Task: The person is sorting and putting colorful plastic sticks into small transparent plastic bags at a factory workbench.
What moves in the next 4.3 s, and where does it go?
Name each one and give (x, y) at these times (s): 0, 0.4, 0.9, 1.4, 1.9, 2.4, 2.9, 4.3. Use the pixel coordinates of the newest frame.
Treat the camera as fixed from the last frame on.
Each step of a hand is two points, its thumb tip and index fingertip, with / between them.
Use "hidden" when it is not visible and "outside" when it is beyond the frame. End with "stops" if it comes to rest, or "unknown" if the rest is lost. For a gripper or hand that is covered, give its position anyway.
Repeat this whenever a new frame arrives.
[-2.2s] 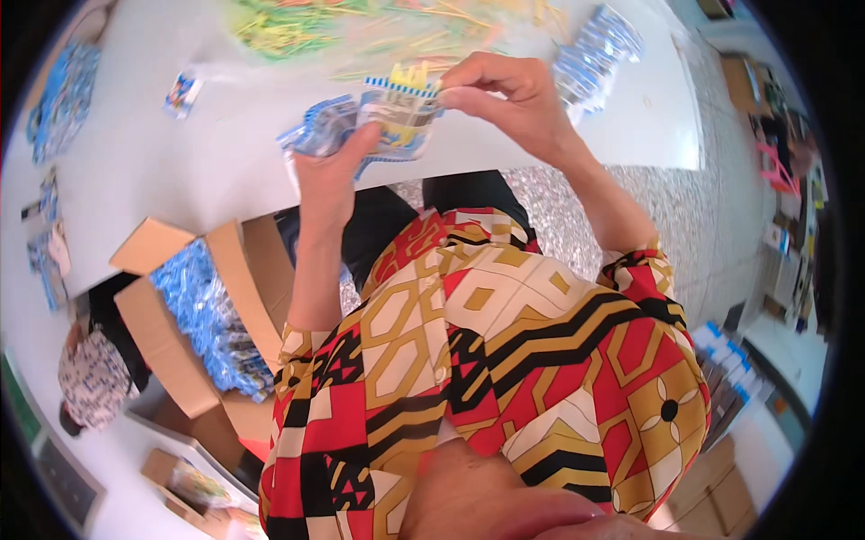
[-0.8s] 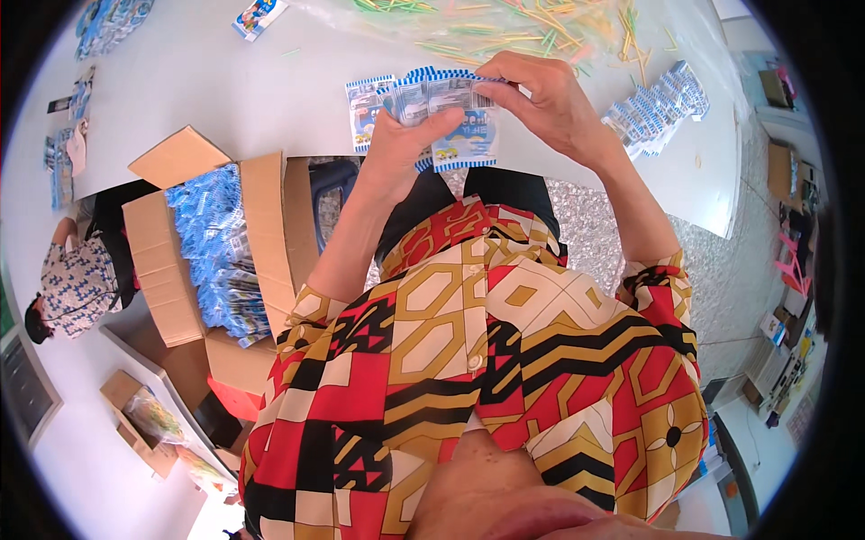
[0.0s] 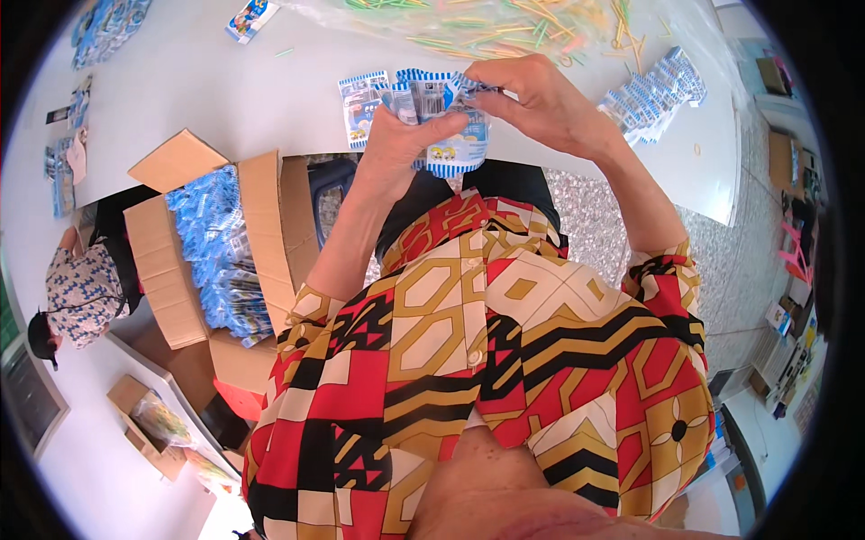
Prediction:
stack of empty blue-and-clear bags: (403, 103) (406, 107) (397, 112) (406, 112) (400, 114) (409, 126) (365, 127) (368, 121)
blue-edged clear plastic bag: (456, 124) (458, 112) (455, 113) (466, 110) (460, 108) (454, 127) (414, 109) (420, 104)
left hand: (463, 123)/(454, 90) (453, 114)/(444, 100) (453, 119)/(432, 116) (459, 117)/(443, 102) (447, 120)/(439, 116) (452, 129)/(442, 132) (415, 119)/(396, 121) (417, 114)/(398, 116)
right hand: (474, 102)/(472, 92) (471, 95)/(456, 70) (478, 94)/(469, 63) (480, 94)/(472, 78) (488, 90)/(480, 57) (478, 124)/(470, 113) outside (460, 7)/(461, 1)

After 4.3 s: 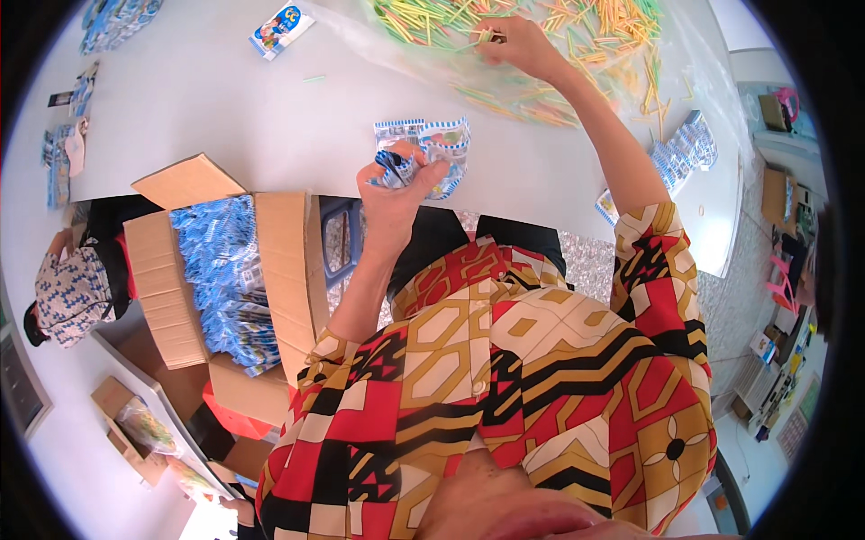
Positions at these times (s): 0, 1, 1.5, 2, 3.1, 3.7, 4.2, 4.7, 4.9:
stack of empty blue-and-clear bags: (395, 167) (413, 148) (422, 147) (426, 137) (372, 156) (383, 150) (400, 148) stops
blue-edged clear plastic bag: (445, 155) (468, 137) (476, 137) (482, 133) (421, 142) (433, 137) (452, 132) stops
bunch of yellow and green sticks: (484, 36) (513, 99) (515, 103) (494, 122) (425, 120) (443, 113) (462, 112) stops
left hand: (441, 164)/(424, 165) (459, 147)/(443, 149) (467, 149)/(452, 149) (473, 143)/(460, 140) (419, 150)/(400, 144) (432, 148)/(414, 143) (441, 146)/(428, 146) stops
right hand: (482, 54)/(483, 47) (509, 101)/(503, 95) (513, 104)/(512, 91) (511, 94)/(496, 80) (505, 43)/(502, 36) (479, 35)/(476, 29) (496, 45)/(492, 35) (492, 51)/(484, 35) (500, 26)/(495, 9)

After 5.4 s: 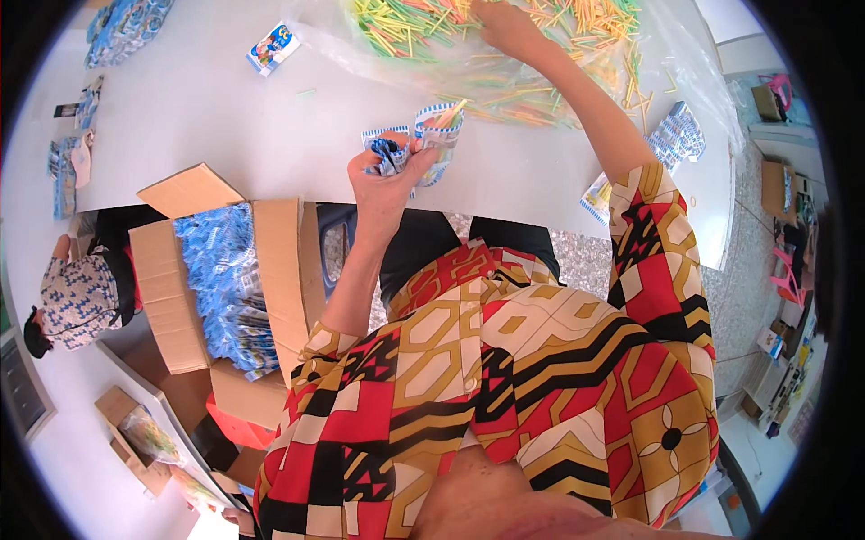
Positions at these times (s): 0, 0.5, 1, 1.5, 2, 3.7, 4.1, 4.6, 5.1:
stack of empty blue-and-clear bags: (388, 155) (405, 147) (408, 146) (406, 147) (413, 145) (474, 163) (487, 160) (443, 146) (434, 145)
blue-edged clear plastic bag: (437, 139) (459, 142) (463, 151) (458, 148) (472, 163) (595, 192) (620, 197) stops
blue-edged clear plastic bag: hidden hidden hidden hidden hidden hidden (505, 170) (485, 162) (483, 167)
bunch of yellow and green sticks: (447, 117) (467, 114) hidden hidden hidden hidden hidden hidden hidden
few green and yellow sticks: hidden (517, 47) (491, 91) (489, 93) (482, 110) hidden hidden hidden hidden
left hand: (430, 151)/(416, 154) (449, 149)/(435, 151) (453, 149)/(440, 147) (451, 148)/(438, 147) (456, 147)/(443, 149) (506, 183)/(498, 170) (516, 184)/(506, 168) (486, 161)/(482, 140) (483, 165)/(475, 136)
right hand: (481, 24)/(476, 18) (544, 53)/(536, 44) (493, 111)/(488, 92) (493, 101)/(489, 87) (489, 108)/(475, 96) (595, 200)/(606, 186) (512, 174)/(513, 154) (507, 146)/(505, 137) (495, 142)/(494, 129)

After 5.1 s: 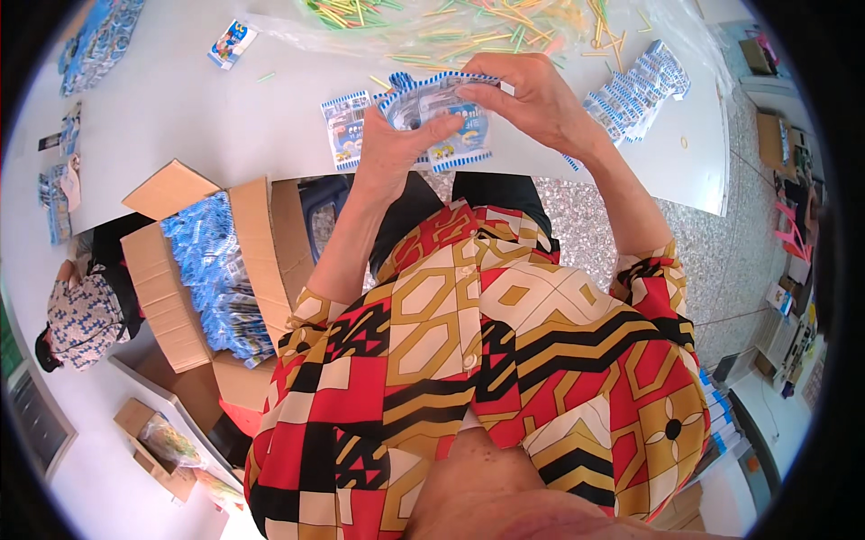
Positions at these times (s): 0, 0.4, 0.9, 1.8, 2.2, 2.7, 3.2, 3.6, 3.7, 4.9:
stack of empty blue-and-clear bags: (401, 105) (399, 112) (382, 115) (388, 116) (388, 122) (379, 114) (381, 116) (387, 118) (389, 119) (383, 128)
blue-edged clear plastic bag: (457, 121) (451, 116) (439, 117) (441, 105) (434, 116) (426, 104) (431, 108) (436, 109) (436, 111) (432, 118)
left hand: (456, 119)/(445, 91) (440, 114)/(436, 103) (433, 119)/(416, 102) (438, 119)/(424, 111) (434, 126)/(419, 112) (428, 109)/(412, 110) (432, 117)/(419, 114) (435, 119)/(420, 114) (436, 120)/(422, 117) (430, 131)/(416, 119)
right hand: (467, 94)/(464, 82) (462, 97)/(450, 81) (463, 102)/(455, 69) (470, 97)/(459, 78) (465, 105)/(458, 95) outside (570, 7)/outside (558, 21)/(546, 3) (550, 20)/(541, 6) outside

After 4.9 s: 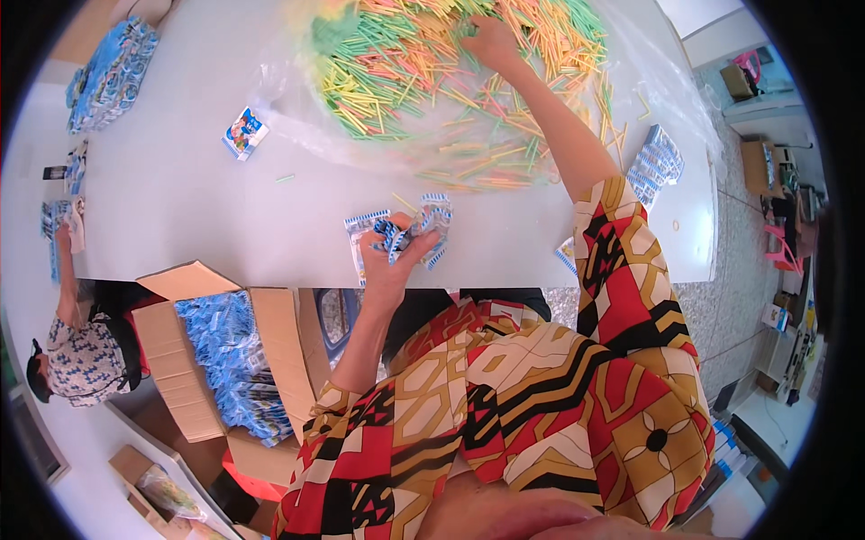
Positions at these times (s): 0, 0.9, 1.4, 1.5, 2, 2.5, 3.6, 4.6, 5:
stack of empty blue-and-clear bags: (391, 238) (384, 216) (390, 224) (386, 226) (398, 224) (396, 225) (404, 221) (426, 224) (427, 213)
blue-edged clear plastic bag: (432, 227) (433, 204) (442, 221) (441, 229) (448, 227) (448, 235) (455, 226) (557, 232) (558, 226)
bunch of green sticks: (468, 30) (519, 68) (477, 170) (480, 186) (484, 208) (464, 229) (459, 192) (547, 236) (555, 227)
left hand: (431, 239)/(419, 228) (431, 211)/(416, 216) (438, 220)/(424, 221) (439, 224)/(426, 219) (445, 224)/(433, 218) (446, 230)/(435, 210) (450, 218)/(444, 213) (458, 226)/(451, 209) (458, 219)/(457, 200)
right hand: (460, 39)/(465, 25) (501, 68)/(504, 63) (479, 171)/(475, 156) (484, 186)/(481, 173) (496, 210)/(492, 209) (505, 227)/(493, 231) (484, 147)/(451, 120) (566, 221)/(563, 215) (577, 213)/(583, 208)

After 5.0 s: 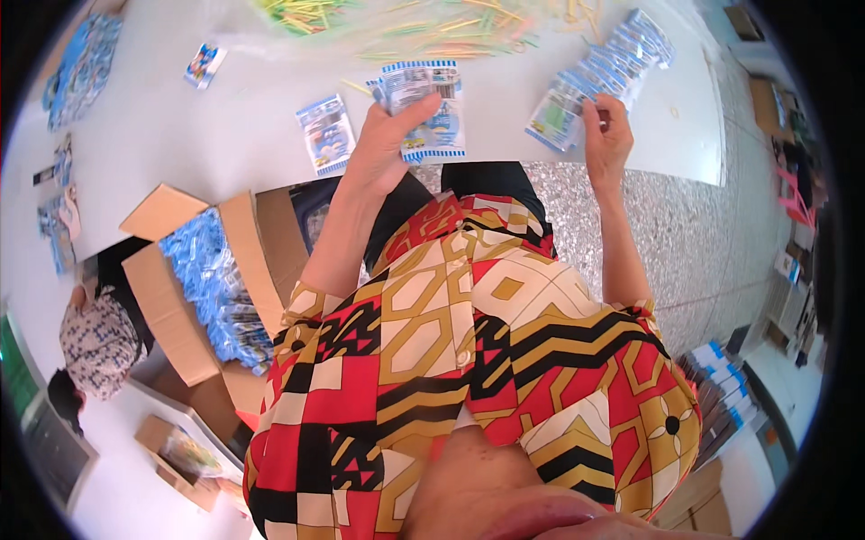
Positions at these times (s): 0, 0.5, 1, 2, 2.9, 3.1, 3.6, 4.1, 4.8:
stack of empty blue-and-clear bags: (395, 97) (393, 96) (373, 104) (360, 99) (336, 105) (336, 109) (333, 107) (340, 109) (330, 99)
blue-edged clear plastic bag: (428, 111) (433, 103) (423, 111) (406, 108) (375, 91) (376, 96) (370, 95) (376, 99) (375, 86)
left hand: (431, 101)/(431, 81) (437, 104)/(430, 85) (423, 112)/(413, 90) (408, 106)/(386, 104) (382, 94)/(374, 80) (380, 99)/(371, 84) (377, 99)/(371, 86) (378, 106)/(372, 91) (376, 96)/(371, 79)
right hand: (582, 105)/(589, 101) (453, 93)/(451, 80) (439, 95)/(430, 72) (419, 97)/(413, 79) outside outside outside outside outside

